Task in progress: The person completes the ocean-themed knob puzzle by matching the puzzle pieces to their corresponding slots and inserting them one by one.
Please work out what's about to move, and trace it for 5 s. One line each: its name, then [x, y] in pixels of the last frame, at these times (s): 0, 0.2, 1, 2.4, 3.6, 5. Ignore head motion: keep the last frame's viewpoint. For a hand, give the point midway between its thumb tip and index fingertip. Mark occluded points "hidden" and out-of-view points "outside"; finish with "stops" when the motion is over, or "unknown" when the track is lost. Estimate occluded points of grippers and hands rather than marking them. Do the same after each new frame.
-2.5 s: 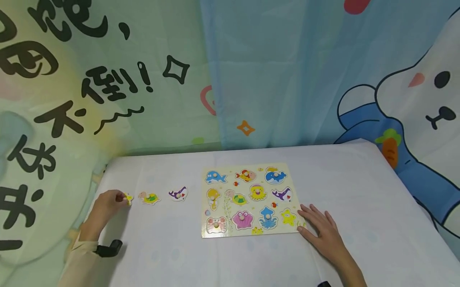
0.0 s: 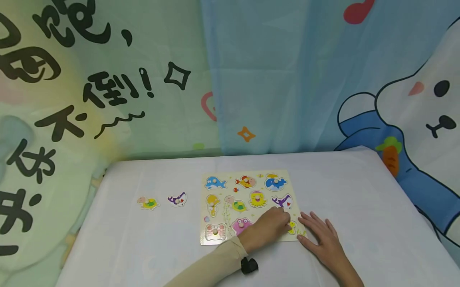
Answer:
left hand: [296, 223] [298, 222] [300, 220] [210, 235] [164, 208] [164, 206]

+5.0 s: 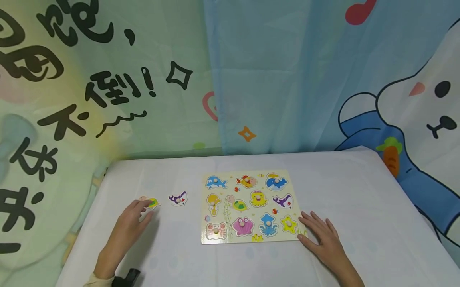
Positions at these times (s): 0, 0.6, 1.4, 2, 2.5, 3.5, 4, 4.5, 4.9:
green and yellow turtle puzzle piece: [151, 203] [151, 203] [151, 203] [151, 203] [152, 204] [168, 199] [207, 202] [240, 206] [240, 206]
left hand: [165, 206] [163, 203] [162, 200] [162, 200] [161, 201] [178, 197] [215, 197] [247, 202] [249, 203]

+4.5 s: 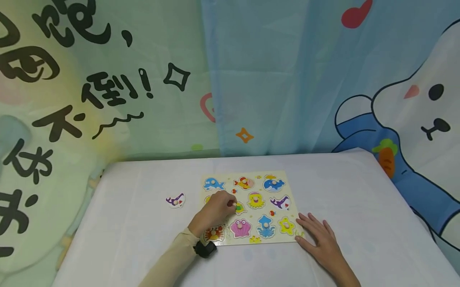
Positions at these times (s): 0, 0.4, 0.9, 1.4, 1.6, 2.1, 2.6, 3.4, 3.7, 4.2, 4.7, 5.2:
left hand: [244, 204] [247, 204] [248, 205] [249, 203] [243, 201] [198, 196] [186, 200] stops

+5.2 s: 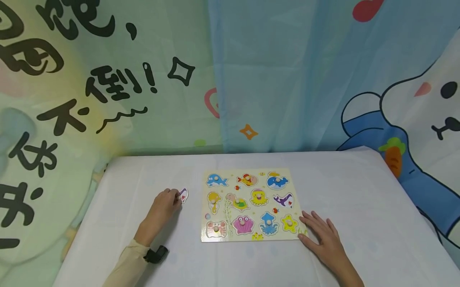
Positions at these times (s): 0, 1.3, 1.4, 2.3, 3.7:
purple and white whale puzzle piece: [182, 195] [237, 195] [249, 199] [289, 200] [289, 201]
left hand: [190, 197] [243, 196] [253, 199] [294, 200] [295, 206]

